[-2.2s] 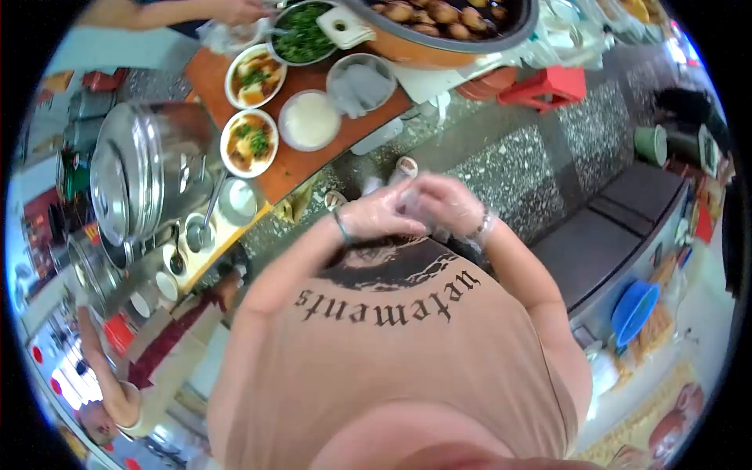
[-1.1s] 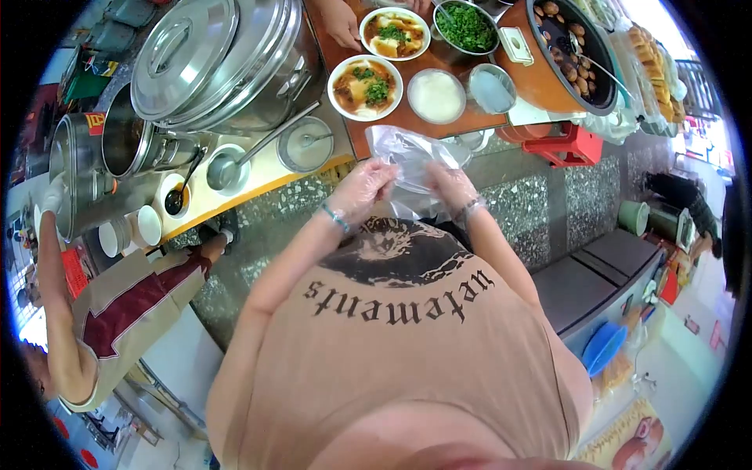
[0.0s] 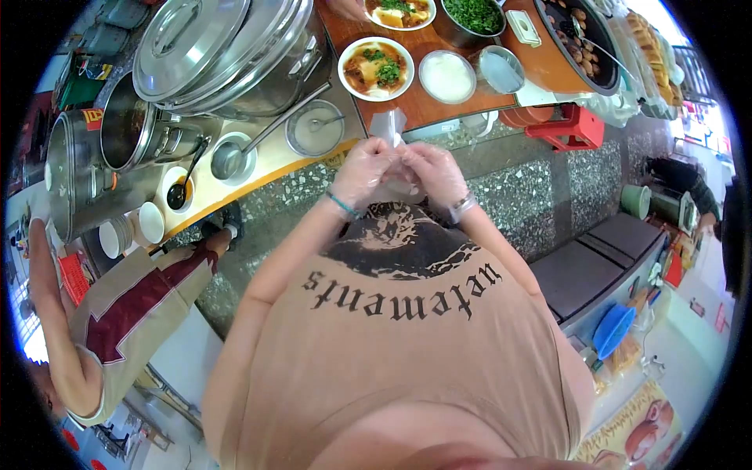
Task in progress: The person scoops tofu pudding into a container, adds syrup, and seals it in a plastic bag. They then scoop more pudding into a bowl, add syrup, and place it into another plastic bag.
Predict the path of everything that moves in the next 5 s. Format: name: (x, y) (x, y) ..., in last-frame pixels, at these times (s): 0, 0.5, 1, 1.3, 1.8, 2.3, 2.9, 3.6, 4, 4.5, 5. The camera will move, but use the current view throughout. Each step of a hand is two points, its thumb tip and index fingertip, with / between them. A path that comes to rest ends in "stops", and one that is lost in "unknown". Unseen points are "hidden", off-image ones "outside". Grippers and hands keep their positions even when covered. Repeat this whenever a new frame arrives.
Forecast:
clear plastic bag for syrup: (394, 159) (389, 145) (392, 143) (392, 107) (381, 104) (363, 102) (268, 188) (244, 209) (237, 210) (193, 203) (183, 201)
white bowl of tofu pudding with herbs: (376, 69) (376, 69) (375, 70) (374, 61) (377, 38) stops
left hand: (396, 154)/(396, 159) (325, 149)/(309, 170) (343, 77)/(368, 89) (334, 65)/(358, 71) (333, 28)/(351, 42) (329, 103)/(319, 98) (223, 236)/(225, 224) (245, 249)/(221, 234) (235, 241)/(215, 235) (187, 233)/(174, 224) (174, 235)/(161, 222)
right hand: (404, 160)/(398, 161) (459, 125)/(458, 136) (390, 119)/(387, 112) (390, 83)/(386, 77) (390, 87)/(381, 82) (375, 86)/(372, 70) (302, 126)/(295, 129) (242, 165)/(241, 161) (236, 176)/(223, 166) (194, 174)/(184, 161) (178, 168)/(177, 162)

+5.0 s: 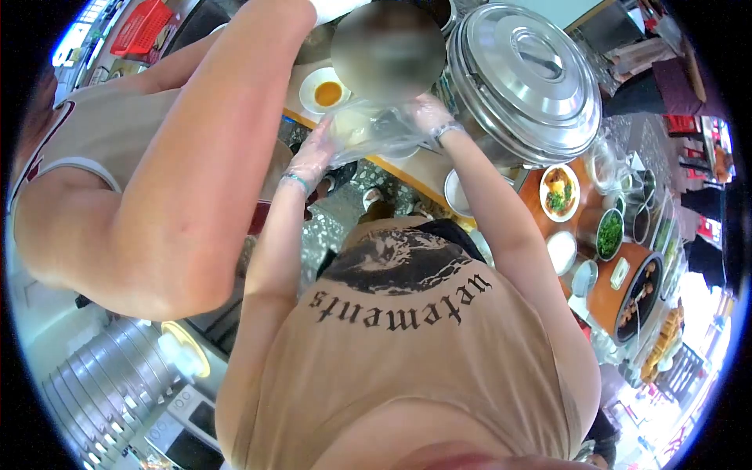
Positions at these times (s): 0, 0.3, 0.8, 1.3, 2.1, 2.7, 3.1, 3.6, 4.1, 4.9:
clear plastic bag for syrup: (374, 129) (377, 129) (377, 123) (377, 111) (371, 97) (372, 104) (376, 103) (379, 101) (371, 82) (365, 72)
left hand: (343, 142)/(334, 114) (340, 141)/(331, 110) (332, 128)/(329, 109) (331, 123)/(333, 105) (329, 110)/(328, 81) (343, 70)/(343, 48) (352, 83)/(359, 69) (340, 115)/(338, 89) (334, 94)/(332, 66) (273, 116)/(275, 102)
right hand: (400, 105)/(398, 97) (404, 116)/(403, 93) (405, 106)/(404, 94) (411, 96)/(406, 94) (406, 88)/(399, 80) (410, 89)/(404, 84) (405, 98)/(403, 81) (413, 98)/(408, 73) (409, 85)/(412, 56) (415, 50)/(415, 46)

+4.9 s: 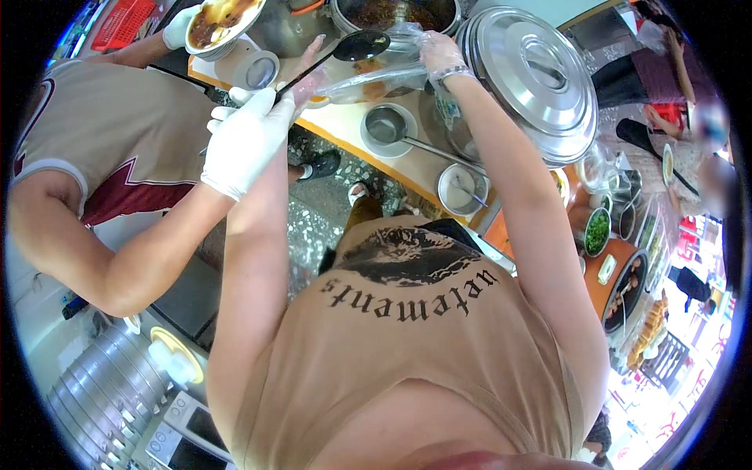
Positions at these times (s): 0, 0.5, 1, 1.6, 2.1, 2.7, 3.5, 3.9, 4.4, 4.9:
clear plastic bag for syrup: (370, 73) (372, 79) (380, 84) (376, 74) (376, 71) (389, 87) (512, 222) (545, 235) (569, 230) (560, 237)
left hand: (275, 121)/(276, 105) (324, 66)/(323, 64) (331, 71)/(338, 74) (336, 56)/(336, 57) (307, 124)/(323, 106) (293, 135)/(311, 113) (494, 198)/(497, 190) (530, 202)/(529, 201) (567, 250)/(571, 245) (561, 230)/(558, 227)
right hand: (419, 50)/(418, 46) (424, 45)/(415, 63) (439, 62)/(413, 68) (440, 49)/(416, 45) (437, 38)/(419, 32) (440, 63)/(423, 54) (543, 230)/(531, 225) (570, 252)/(562, 250) (549, 240)/(566, 221) (569, 229)/(557, 234)

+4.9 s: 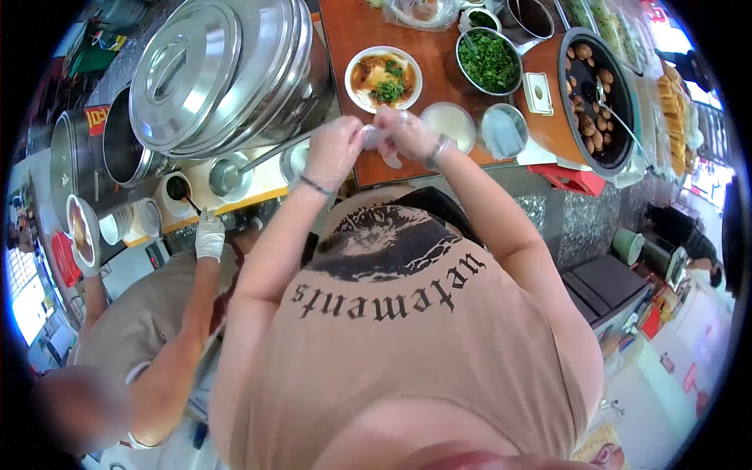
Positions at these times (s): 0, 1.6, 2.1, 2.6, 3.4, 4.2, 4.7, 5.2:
clear plastic bag for syrup: (376, 139) (385, 168) (388, 177) (418, 168) (489, 223) (497, 222) (487, 200) (495, 193)
left hand: (362, 134)/(358, 134) (371, 174)/(383, 176) (398, 172)/(416, 170) (430, 172)/(446, 172) (496, 260)/(492, 256) (491, 212)/(481, 215) (487, 196)/(489, 197) (493, 193)/(494, 193)
right hand: (381, 118)/(377, 135) (379, 164)/(376, 169) (412, 197)/(406, 189) (446, 210)/(439, 200) (456, 222)/(444, 214) (494, 201)/(488, 212) (498, 189)/(497, 189) (499, 194)/(498, 193)

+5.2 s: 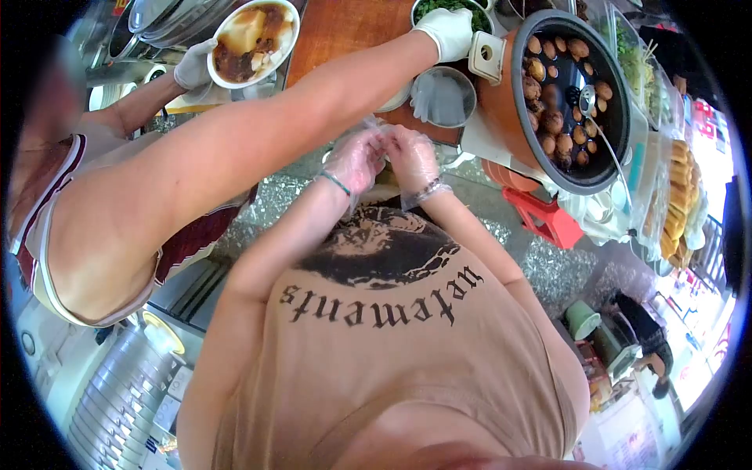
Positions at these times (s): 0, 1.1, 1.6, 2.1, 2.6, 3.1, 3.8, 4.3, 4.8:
clear plastic bag for syrup: (382, 135) (381, 138) (390, 137) (387, 161) (376, 171) (373, 177) (380, 202) (370, 130) (384, 27)
left hand: (379, 134)/(380, 135) (402, 147)/(411, 138) (397, 146)/(398, 146) (387, 157)/(382, 158) (373, 175)/(370, 190) (370, 177)/(377, 187) (389, 251)/(371, 244) (367, 120)/(363, 123) (291, 99)/(292, 91)
right hand: (386, 138)/(389, 138) (402, 144)/(403, 136) (403, 152)/(401, 137) (388, 166)/(385, 157) (386, 173)/(384, 167) (377, 176)/(374, 165) (406, 223)/(394, 218) (374, 128)/(373, 126) (385, 22)/(387, 26)

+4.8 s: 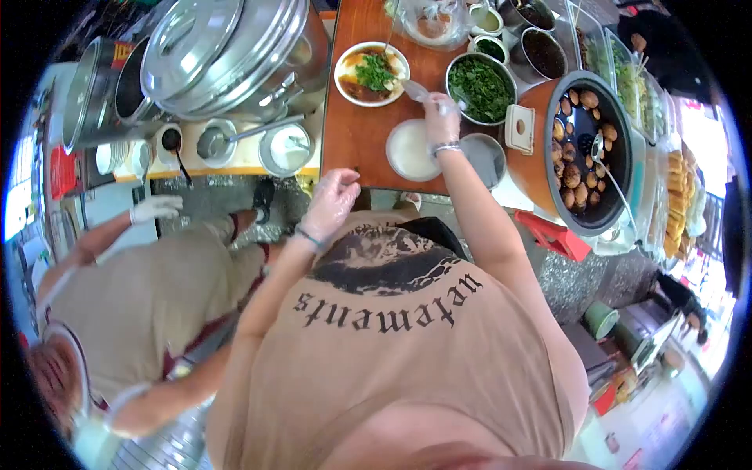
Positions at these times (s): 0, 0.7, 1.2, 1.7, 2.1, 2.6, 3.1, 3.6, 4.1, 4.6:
plastic carrier bag with a pudding tub: (432, 21) (431, 22) (432, 29) (428, 28) (357, 120) (360, 147) stops
small knotted bag of brown sauce: (435, 22) (435, 22) (435, 14) (420, 4) (338, 104) (333, 135) (342, 149) (404, 79) (418, 72) (418, 72)
left hand: (354, 189)/(352, 178) (412, 7)/outside outside outside (310, 59)/(318, 72) (299, 138)/(309, 146) (303, 140)/(315, 145) (310, 147)/(318, 154) (305, 146)/(316, 150) (301, 142)/(309, 147)
right hand: (429, 99)/(428, 100) (447, 34)/(469, 33) outside/(456, 7) outside (393, 70)/(375, 80) (380, 153)/(379, 159) (346, 138)/(351, 131) (409, 80)/(416, 88) (427, 158)/(440, 154) (430, 168)/(429, 166)

